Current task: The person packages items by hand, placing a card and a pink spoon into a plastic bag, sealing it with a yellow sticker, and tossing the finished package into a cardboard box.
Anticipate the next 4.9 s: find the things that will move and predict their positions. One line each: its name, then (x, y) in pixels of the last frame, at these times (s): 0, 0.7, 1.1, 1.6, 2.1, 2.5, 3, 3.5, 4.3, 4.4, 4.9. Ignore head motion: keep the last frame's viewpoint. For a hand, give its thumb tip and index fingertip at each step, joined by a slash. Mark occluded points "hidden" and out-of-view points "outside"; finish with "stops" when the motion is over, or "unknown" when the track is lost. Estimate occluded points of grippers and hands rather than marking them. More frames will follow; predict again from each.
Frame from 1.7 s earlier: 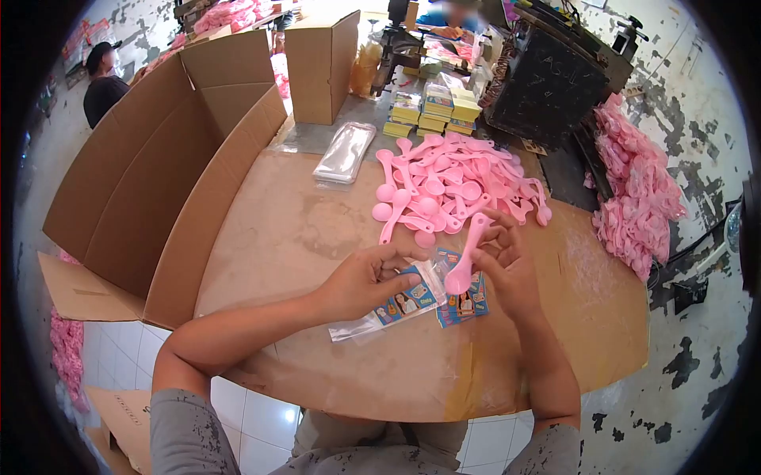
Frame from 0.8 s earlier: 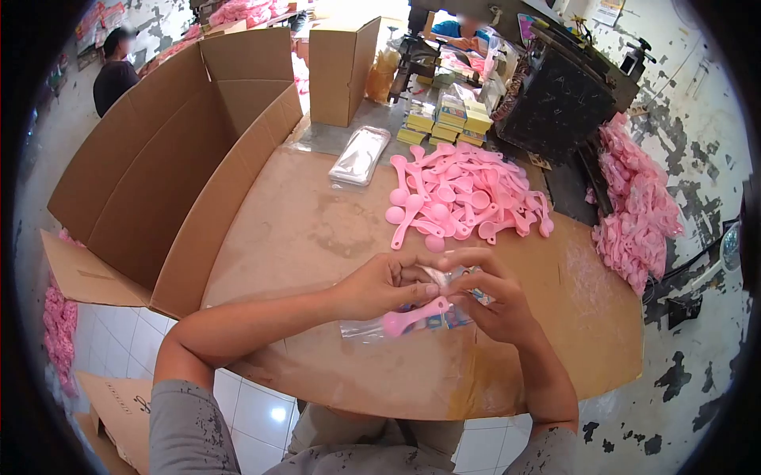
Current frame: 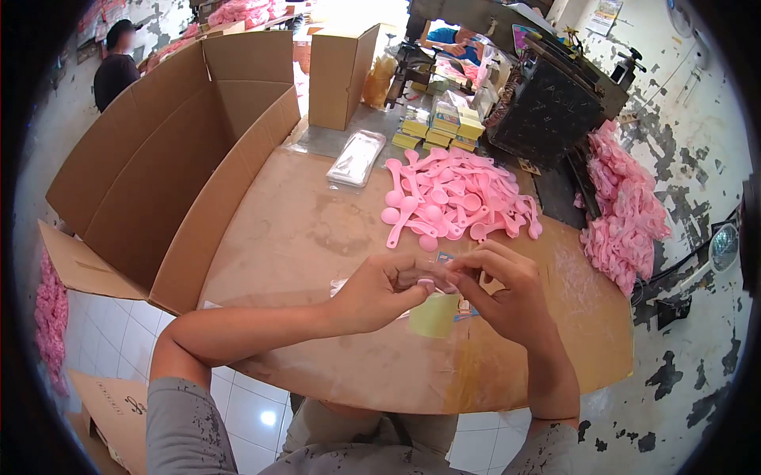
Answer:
clear plastic bag with printed card: (433, 311) (440, 311) (422, 320) (433, 299) (435, 298) (434, 297) (437, 299) (436, 301) (359, 144) (305, 96) hidden
pink plastic spoon: (426, 289) (431, 294) hidden hidden hidden (430, 305) (429, 305) (428, 308) (373, 154) hidden hidden
left hand: (433, 287)/(448, 270) (437, 292)/(459, 263) (429, 298)/(444, 252) (434, 282)/(451, 247) (433, 272)/(442, 254) (429, 273)/(437, 260) (427, 276)/(436, 266) (422, 278)/(431, 269) (347, 158)/(351, 149) (288, 114)/(322, 111) (412, 292)/(415, 270)
right hand: (456, 277)/(457, 267) (467, 261)/(469, 250) (449, 269)/(449, 254) (601, 282)/(596, 279) (573, 265)/(578, 248) (452, 289)/(446, 263) (463, 283)/(457, 277) (458, 285)/(454, 277) (473, 276)/(471, 250) (472, 274)/(471, 253) (474, 296)/(471, 276)

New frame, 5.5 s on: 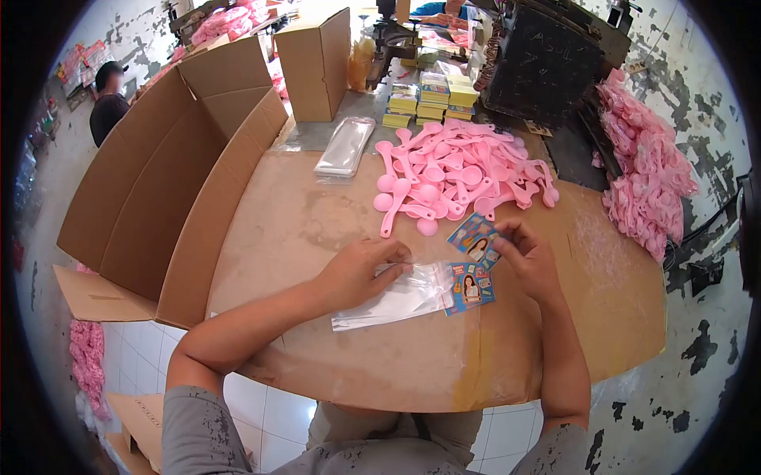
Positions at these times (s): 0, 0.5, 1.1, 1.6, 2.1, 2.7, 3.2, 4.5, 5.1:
clear plastic bag: (395, 294) (393, 253) (394, 303) (386, 305) (390, 302) (396, 313) (396, 318) (422, 351) (434, 340)
blue printed card with yellow back: (478, 241) (457, 282) (440, 284) (399, 300) (394, 300) (401, 310) (399, 318) (418, 359) (432, 349)
pink plastic spoon: hidden hidden hidden hidden (512, 206) (455, 255) (404, 318) hidden (432, 326)
left hand: (404, 270)/(405, 261) (398, 242)/(403, 238) (416, 289)/(424, 266) (415, 274)/(426, 250) (411, 277)/(424, 257) (420, 287)/(433, 266) (422, 291)/(438, 272) (429, 318)/(448, 286) (428, 309)/(444, 291)
right hand: (493, 246)/(490, 234) (472, 274)/(465, 264) (454, 277)/(454, 253) (484, 228)/(481, 223) (517, 224)/(519, 207) (455, 265)/(475, 213) (446, 278)/(440, 266) (474, 276)/(480, 257) (546, 275)/(544, 273)

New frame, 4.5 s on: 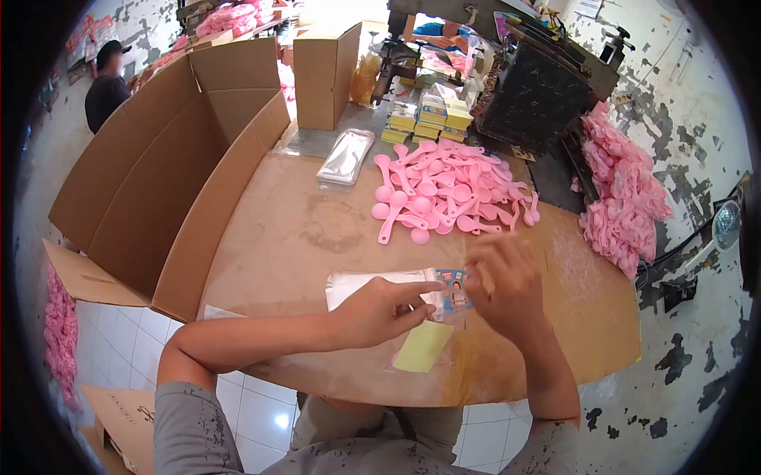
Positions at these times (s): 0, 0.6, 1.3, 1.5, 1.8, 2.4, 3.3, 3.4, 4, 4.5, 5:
clear plastic bag: (423, 341) (431, 334) (430, 316) (429, 315) (435, 309) (434, 303) (433, 304) (432, 304) (388, 184) hidden hidden
blue printed card with yellow back: (422, 347) (430, 339) (430, 321) (429, 318) (434, 315) (434, 306) (434, 306) (432, 304) (391, 184) hidden hidden
pink plastic spoon: hidden (428, 322) (425, 320) (424, 318) (428, 316) (426, 308) (425, 307) (425, 308) (403, 201) hidden hidden
blue printed card with yellow back: (454, 291) (454, 291) (454, 291) (454, 291) (454, 291) (454, 291) (454, 291) (454, 291) (454, 291) (460, 288) (474, 278)
left hand: (428, 313)/(445, 285) (425, 306)/(439, 291) (425, 278)/(432, 271) (423, 273)/(431, 268) (425, 284)/(433, 276) (423, 282)/(428, 273) (418, 278)/(427, 272) (419, 277)/(426, 272) (370, 204)/(381, 193) (400, 285)/(405, 265) (403, 265)/(408, 248)
right hand: (470, 276)/(476, 259) (529, 278)/(527, 277) (595, 258)/(598, 257) (574, 271)/(573, 272) (536, 274)/(534, 273) (452, 284)/(444, 274) (460, 287)/(452, 278) (456, 288)/(449, 276) (472, 274)/(468, 259) (468, 285)/(467, 267) (484, 268)/(484, 260)

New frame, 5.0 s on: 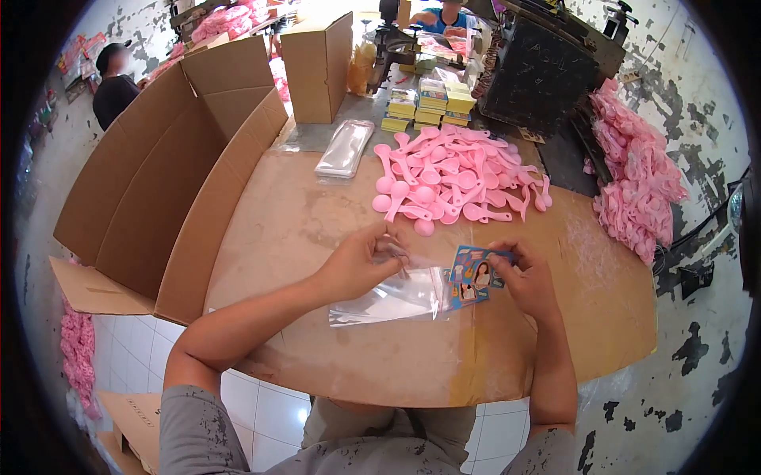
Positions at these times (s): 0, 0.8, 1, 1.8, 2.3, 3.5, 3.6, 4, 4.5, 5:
clear plastic bag: (388, 292) (400, 309) (400, 309) (399, 321) (398, 305) (397, 308) (398, 308) (401, 319) (412, 319) (399, 342)
blue printed card with yellow back: (479, 272) (475, 259) (470, 262) (443, 289) (406, 300) (405, 306) (405, 307) (404, 320) (407, 323) (402, 344)
pink plastic spoon: hidden hidden hidden hidden hidden (471, 261) (462, 269) (454, 285) (426, 308) (414, 340)
left hand: (404, 260)/(409, 242) (421, 279)/(425, 255) (420, 279)/(425, 256) (433, 305)/(444, 279) (426, 289)/(432, 270) (422, 288)/(436, 269) (425, 291)/(438, 271) (425, 299)/(438, 290) (430, 305)/(444, 297) (426, 330)/(447, 319)
right hand: (491, 260)/(492, 251) (490, 255)/(491, 241) (487, 258)/(488, 244) (451, 281)/(460, 252) (467, 265)/(459, 257) (480, 265)/(467, 250) (473, 277)/(460, 263) (466, 288)/(456, 278) (453, 297)/(448, 271) (452, 325)/(450, 320)

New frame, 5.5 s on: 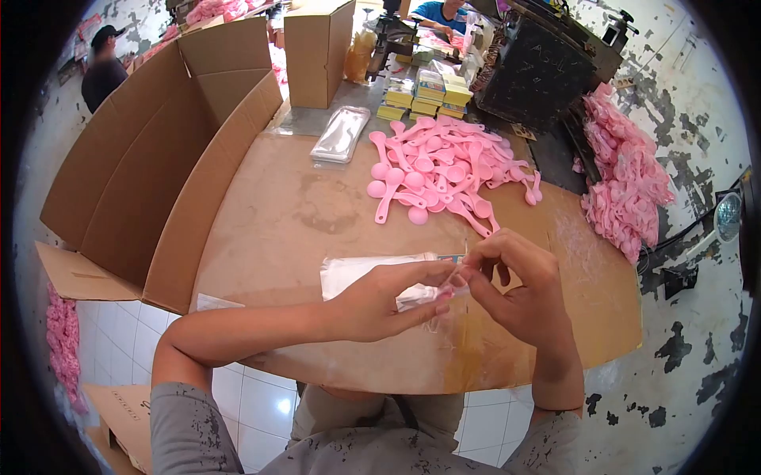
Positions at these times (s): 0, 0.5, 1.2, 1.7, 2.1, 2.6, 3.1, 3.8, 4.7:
clear plastic bag: (428, 297) (427, 315) (420, 306) (428, 304) (428, 295) (429, 294) (438, 290) (437, 272) hidden
blue printed card with yellow back: (414, 325) (427, 320) (419, 310) (428, 308) (428, 297) (429, 296) (438, 291) (437, 271) hidden
pink plastic spoon: (435, 298) hidden hidden (425, 314) (423, 301) (425, 300) (434, 295) (435, 277) hidden
clear plastic bag: (375, 275) (375, 275) (375, 275) (375, 275) (375, 275) (375, 275) (375, 275) (375, 275) (392, 288)
left hand: (440, 303)/(462, 266) (424, 286)/(441, 254) (417, 274)/(437, 256) (425, 268)/(441, 246) (422, 255)/(433, 246) (423, 262)/(431, 256) (421, 268)/(431, 262) (424, 252)/(431, 238) (403, 278)/(409, 260)
right hand: (469, 274)/(474, 262) (459, 264)/(461, 248) (599, 270)/(602, 258) (599, 253)/(602, 240) (593, 245)/(596, 229) (451, 287)/(445, 267) (464, 267)/(456, 262) (457, 281)/(450, 258) (476, 270)/(472, 249)

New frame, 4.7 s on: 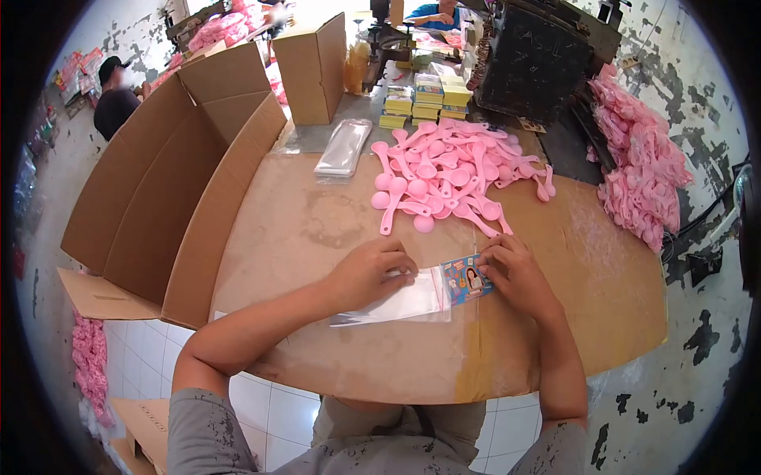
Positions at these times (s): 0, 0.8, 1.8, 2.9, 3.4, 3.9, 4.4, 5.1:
clear plastic bag: (395, 299) (397, 296) (383, 282) (180, 161) hidden hidden hidden hidden
blue printed card with yellow back: (467, 279) (467, 278) (441, 282) (435, 280) (435, 281) (437, 279) (440, 280) (452, 252)
clear plastic bag: hidden hidden hidden (380, 296) (380, 296) (380, 296) (380, 296) (398, 300)
left hand: (408, 288)/(414, 270) (408, 270)/(410, 262) (395, 267)/(393, 262) outside unknown
right hand: (485, 275)/(479, 254) (478, 277)/(477, 253) (455, 288)/(443, 270) (454, 290)/(440, 273) (453, 290)/(444, 274) (452, 287)/(448, 265) (453, 285)/(457, 263) (472, 251)/(470, 233)

